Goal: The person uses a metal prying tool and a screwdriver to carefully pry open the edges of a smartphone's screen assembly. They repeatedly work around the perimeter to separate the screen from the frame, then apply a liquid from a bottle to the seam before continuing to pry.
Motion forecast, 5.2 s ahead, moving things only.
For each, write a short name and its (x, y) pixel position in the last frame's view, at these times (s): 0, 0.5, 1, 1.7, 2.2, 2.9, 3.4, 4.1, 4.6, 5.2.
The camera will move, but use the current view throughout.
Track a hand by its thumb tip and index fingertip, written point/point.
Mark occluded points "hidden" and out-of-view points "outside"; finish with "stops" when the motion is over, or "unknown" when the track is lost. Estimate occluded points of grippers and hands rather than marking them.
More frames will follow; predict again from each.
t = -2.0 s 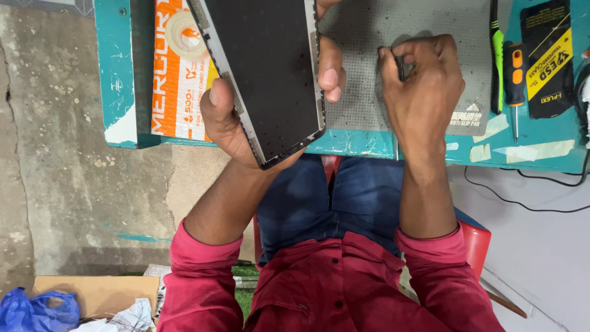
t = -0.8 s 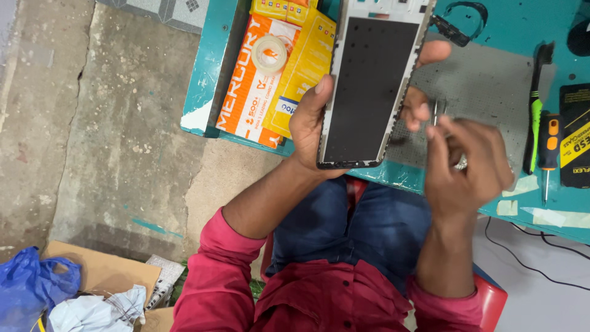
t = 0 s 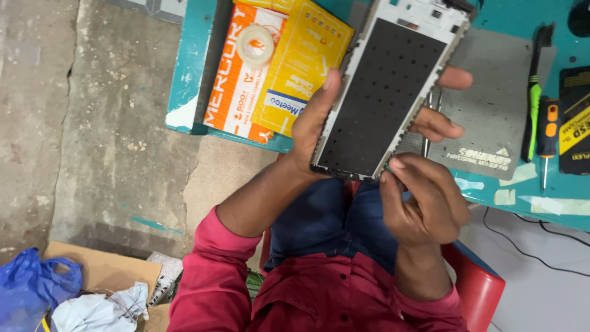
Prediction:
smartphone frame with black panel: (391, 85) (404, 96) (394, 121) (378, 115) (373, 119) (375, 118) stops
metal tweezers: (430, 129) (430, 129) (430, 129) (430, 129) (430, 135) (449, 139) (471, 155) (487, 155) (472, 173) (446, 188)
left hand: (330, 68)/(430, 59) (361, 109)/(431, 68) (361, 217)/(417, 65) (377, 186)/(394, 82) (368, 187)/(391, 89) (369, 187)/(391, 86) (369, 182)/(389, 81) (371, 180)/(392, 84) (371, 177)/(384, 77) (370, 176)/(385, 80)
right hand: (385, 166)/(398, 165) (394, 170)/(380, 165) (396, 182)/(379, 177) (389, 189)/(385, 175) (426, 162)/(437, 163) (446, 151)/(450, 137) (463, 164)/(491, 146) (464, 159)/(492, 141) (438, 144)/(446, 134) (416, 168)/(424, 162)

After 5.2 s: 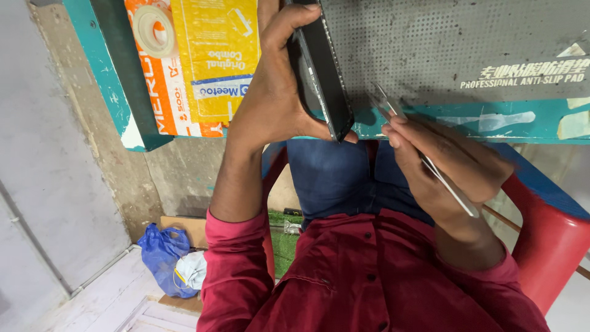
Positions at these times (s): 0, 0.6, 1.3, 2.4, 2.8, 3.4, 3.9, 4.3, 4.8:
smartphone frame with black panel: (322, 65) (320, 64) (318, 65) (318, 58) (315, 59) (315, 64) (311, 69) (317, 55) (308, 49)
metal tweezers: (424, 155) (398, 148) (394, 130) (396, 92) (372, 18) (360, 45) (364, 35) (389, 58) (375, 75)
left hand: (351, 138)/(303, 18) (349, 139)/(303, 20) (348, 139)/(302, 26) (347, 132)/(300, 20) (351, 129)/(306, 29) (351, 133)/(307, 39) (351, 140)/(305, 36) (344, 139)/(305, 28) (347, 119)/(286, 20)
right hand: (390, 127)/(399, 115) (381, 131)/(384, 111) (373, 108)/(369, 85) (361, 69)/(353, 51) (342, 4)/outside (333, 34)/outside (332, 23)/outside (359, 41)/(347, 22) (343, 60)/(333, 40)

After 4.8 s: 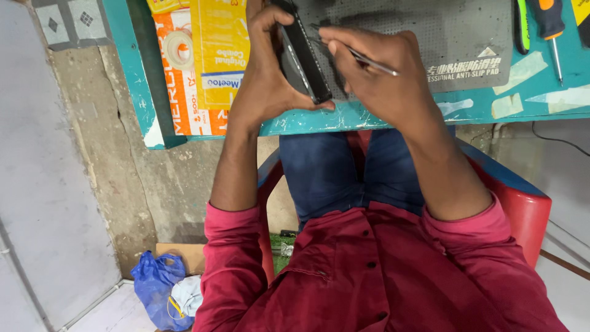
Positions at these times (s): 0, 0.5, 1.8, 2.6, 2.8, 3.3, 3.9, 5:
smartphone frame with black panel: (302, 46) (300, 49) (294, 66) (291, 68) (293, 88) (289, 101) (287, 74) (299, 82)
metal tweezers: (355, 53) (387, 106) (400, 102) (389, 112) (386, 110) (382, 104) (374, 84) (375, 88)
left hand: (337, 107)/(285, 22) (329, 106)/(279, 19) (325, 108)/(272, 53) (309, 143)/(231, 31) (314, 133)/(253, 75) (320, 134)/(262, 124) (315, 105)/(268, 90) (324, 117)/(283, 98)
right hand: (330, 46)/(322, 31) (362, 100)/(353, 87) (371, 98)/(356, 88) (364, 103)/(357, 87) (360, 103)/(354, 88) (353, 91)/(348, 74) (349, 77)/(343, 67) (346, 84)/(342, 64)

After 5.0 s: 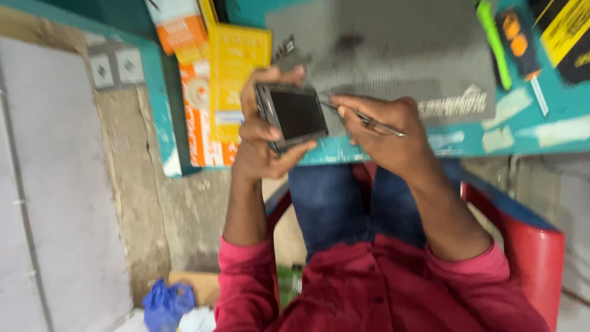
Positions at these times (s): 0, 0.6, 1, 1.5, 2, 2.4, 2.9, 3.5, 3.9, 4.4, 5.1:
smartphone frame with black panel: (293, 114) (289, 115) (287, 112) (288, 115) (293, 131) (294, 134) (298, 137) (303, 138) (289, 131) (286, 126) (301, 138)
metal tweezers: (363, 117) (368, 132) (372, 132) (385, 134) (388, 128) (390, 132) (381, 133) (381, 136) (370, 139) (377, 136) (387, 127)
left hand: (319, 144)/(277, 128) (318, 144)/(279, 124) (320, 142)/(278, 121) (321, 145)/(275, 127) (318, 164)/(286, 170) (302, 182)/(287, 114) (308, 184)/(295, 122) (311, 190)/(302, 130) (318, 160)/(282, 158) (320, 151)/(277, 162) (310, 188)/(301, 130)
right hand: (338, 114)/(332, 98) (341, 127)/(333, 109) (347, 128)/(338, 115) (362, 129)/(350, 121) (362, 128)/(351, 119) (363, 130)/(351, 120) (354, 128)/(345, 119) (355, 130)/(346, 121) (344, 131)/(340, 120) (349, 128)/(344, 118) (357, 128)/(347, 119)

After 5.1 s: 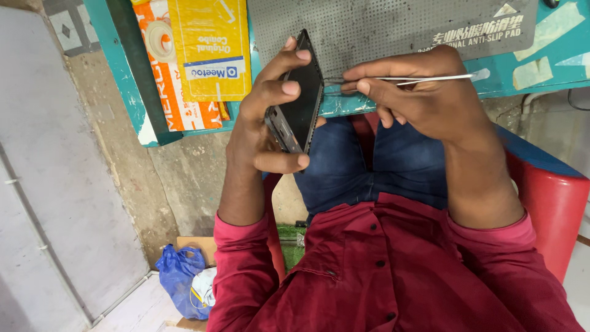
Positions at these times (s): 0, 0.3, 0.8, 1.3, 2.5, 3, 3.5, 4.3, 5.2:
smartphone frame with black panel: (297, 100) (294, 99) (291, 99) (292, 101) (254, 76) (279, 69) (285, 63) (295, 57) (293, 61)
metal tweezers: (400, 80) (411, 80) (406, 106) (432, 106) (385, 23) stops
green and black brush: (551, 4) (551, 4) (551, 4) (551, 4) (551, 4) hidden hidden (326, 93) (336, 124)
left hand: (310, 157)/(296, 90) (305, 156)/(292, 87) (306, 151)/(289, 82) (304, 151)/(288, 76) (206, 71)/outside (239, 60)/(292, 15) (242, 42)/outside (256, 46)/(306, 7) (255, 47)/(309, 13)
right hand: (363, 84)/(351, 73) (380, 83)/(366, 73) (373, 94)/(369, 82) (400, 86)/(398, 72) outside unknown

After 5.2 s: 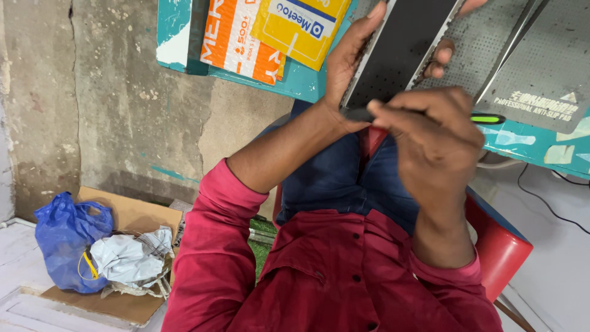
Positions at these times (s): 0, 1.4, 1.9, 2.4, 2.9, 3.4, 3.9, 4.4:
smartphone frame with black panel: (404, 39) (398, 47) (396, 53) (397, 52) (395, 54) (391, 55) (392, 56) (396, 60)
green and black brush: (424, 116) (423, 121) (427, 127) (464, 140) (462, 142) (443, 139) (446, 138) (474, 117)
left hand: (376, 3)/(452, 4) (371, 11)/(430, 36) (369, 14)/(427, 39) (371, 13)/(427, 36) (368, 15)/(422, 41) (365, 17)/(419, 40) (366, 21)/(419, 45) (373, 11)/(442, 17)
right hand: (381, 115)/(377, 105) (390, 116)/(379, 107) (396, 121)/(388, 116) (426, 127)/(424, 122) (427, 127)/(427, 123) (417, 127)/(408, 114) (418, 129)/(410, 118) (437, 107)/(430, 95)

